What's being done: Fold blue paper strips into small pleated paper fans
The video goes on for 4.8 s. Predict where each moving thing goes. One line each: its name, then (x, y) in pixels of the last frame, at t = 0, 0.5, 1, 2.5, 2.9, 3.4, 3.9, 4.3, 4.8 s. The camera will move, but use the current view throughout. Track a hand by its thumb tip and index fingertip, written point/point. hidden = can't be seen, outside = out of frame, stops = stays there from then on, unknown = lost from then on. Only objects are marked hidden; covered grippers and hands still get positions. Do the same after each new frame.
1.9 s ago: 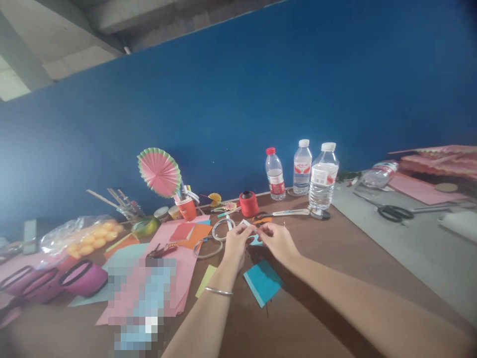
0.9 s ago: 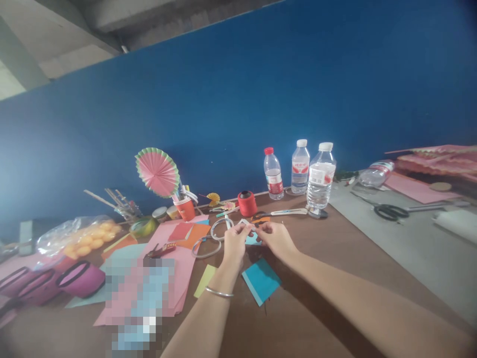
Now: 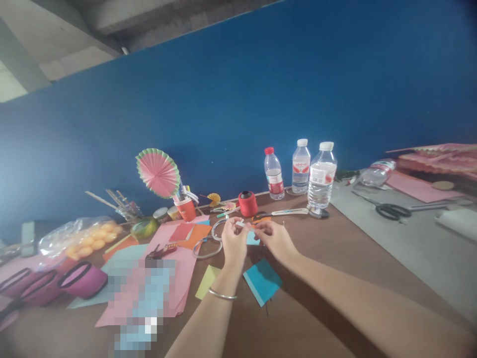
left hand: (249, 223)/(242, 221) (247, 223)/(239, 221) (243, 220)/(234, 218) (252, 229)/(252, 229) stops

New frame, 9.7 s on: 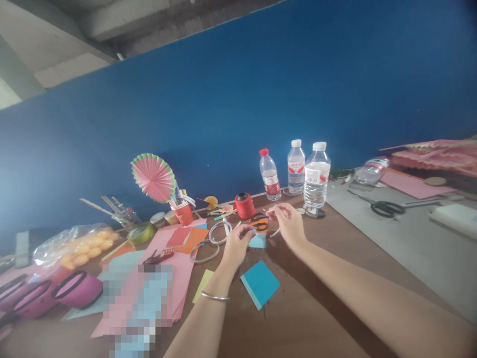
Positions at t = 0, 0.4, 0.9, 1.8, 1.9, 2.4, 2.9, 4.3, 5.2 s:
left hand: (252, 232)/(255, 230) (251, 230)/(255, 228) (253, 233)/(257, 229) (253, 232)/(256, 229) (253, 233)/(256, 229) (252, 232)/(255, 232) (251, 230)/(255, 230) (250, 230)/(252, 233) (246, 225)/(246, 225)
right hand: (275, 209)/(274, 210) (261, 229)/(255, 227) (260, 226)/(255, 228) (261, 225)/(257, 227) (261, 226)/(257, 227) (259, 228)/(257, 230) (257, 233)/(252, 232) (260, 227)/(257, 226) (259, 222)/(259, 221)

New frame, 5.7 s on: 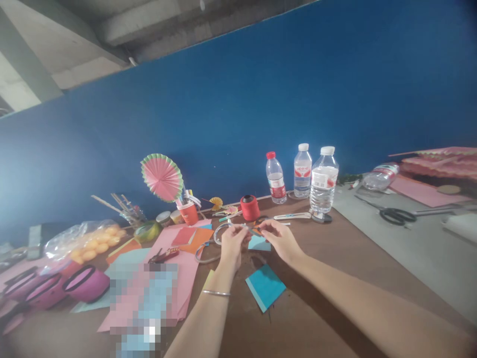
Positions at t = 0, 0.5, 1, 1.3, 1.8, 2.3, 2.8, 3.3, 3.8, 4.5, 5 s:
light blue paper strip: (247, 227) (265, 246) (266, 247) (264, 245) (263, 241) (260, 239) (272, 238) (271, 238) (266, 234) (249, 256) (252, 257)
teal paper square with pale edge: (265, 287) (265, 287) (265, 287) (265, 287) (265, 287) (265, 287) (265, 287) (265, 287) (256, 286) (251, 274) (249, 274)
left hand: (248, 228)/(245, 230) (263, 242)/(259, 235) (265, 241)/(258, 233) (262, 239)/(255, 231) (261, 237)/(253, 226) (257, 231)/(255, 229) (265, 273)/(263, 269) (261, 269)/(264, 273) (255, 266)/(254, 261) (250, 258)/(248, 256) (250, 256)/(247, 251)
right hand: (263, 232)/(260, 229) (263, 236)/(258, 235) (263, 235)/(259, 236) (263, 233)/(258, 236) (266, 226)/(262, 227) (265, 227)/(266, 230) (269, 221)/(270, 223) (267, 225)/(268, 226) (262, 232)/(264, 233) (251, 256)/(251, 260) (257, 258)/(256, 260)

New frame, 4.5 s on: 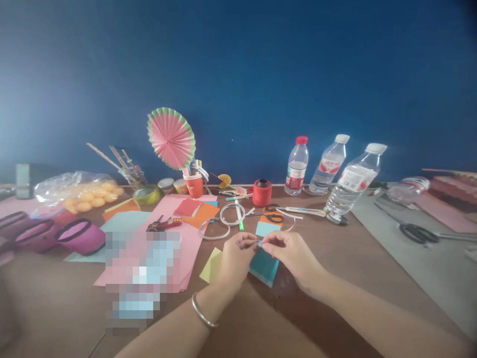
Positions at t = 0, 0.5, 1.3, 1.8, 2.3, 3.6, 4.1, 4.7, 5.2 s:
teal paper square with pale edge: (265, 264) (263, 261) (270, 256) (272, 255) (274, 257) (275, 258) (275, 259) (273, 259) (265, 247)
left hand: (260, 245)/(256, 241) (260, 243)/(256, 236) (263, 244)/(257, 236) (263, 245)/(259, 237) (264, 249)/(260, 238) (266, 249)/(262, 240) (267, 249)/(263, 241) (262, 243)/(256, 240) (252, 235)/(247, 235)
right hand: (265, 244)/(263, 247) (270, 246)/(268, 248) (268, 243)/(269, 240) (271, 243)/(270, 243) (271, 245)/(270, 244) (272, 245)/(271, 245) (272, 245)/(271, 246) (271, 248)/(269, 246) (270, 240)/(271, 242)

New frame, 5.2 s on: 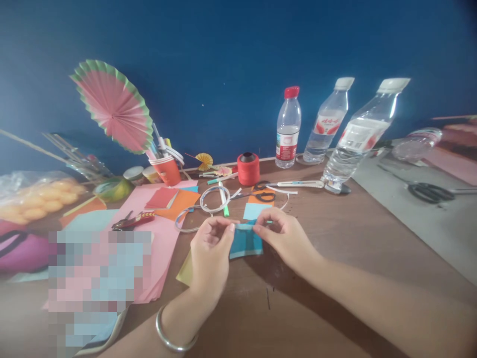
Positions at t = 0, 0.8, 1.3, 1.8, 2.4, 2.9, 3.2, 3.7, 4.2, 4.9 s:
teal paper square with pale edge: (246, 242) (253, 240) (254, 246) (253, 248) (255, 252) stops
left hand: (232, 225)/(228, 225) (241, 225)/(239, 220) (238, 228)/(237, 238) (239, 227)/(236, 240) (239, 229)/(235, 241) (245, 230)/(244, 236) (245, 230)/(247, 235) (250, 232)/(252, 231) (251, 235)/(254, 235) (247, 236)/(245, 244)

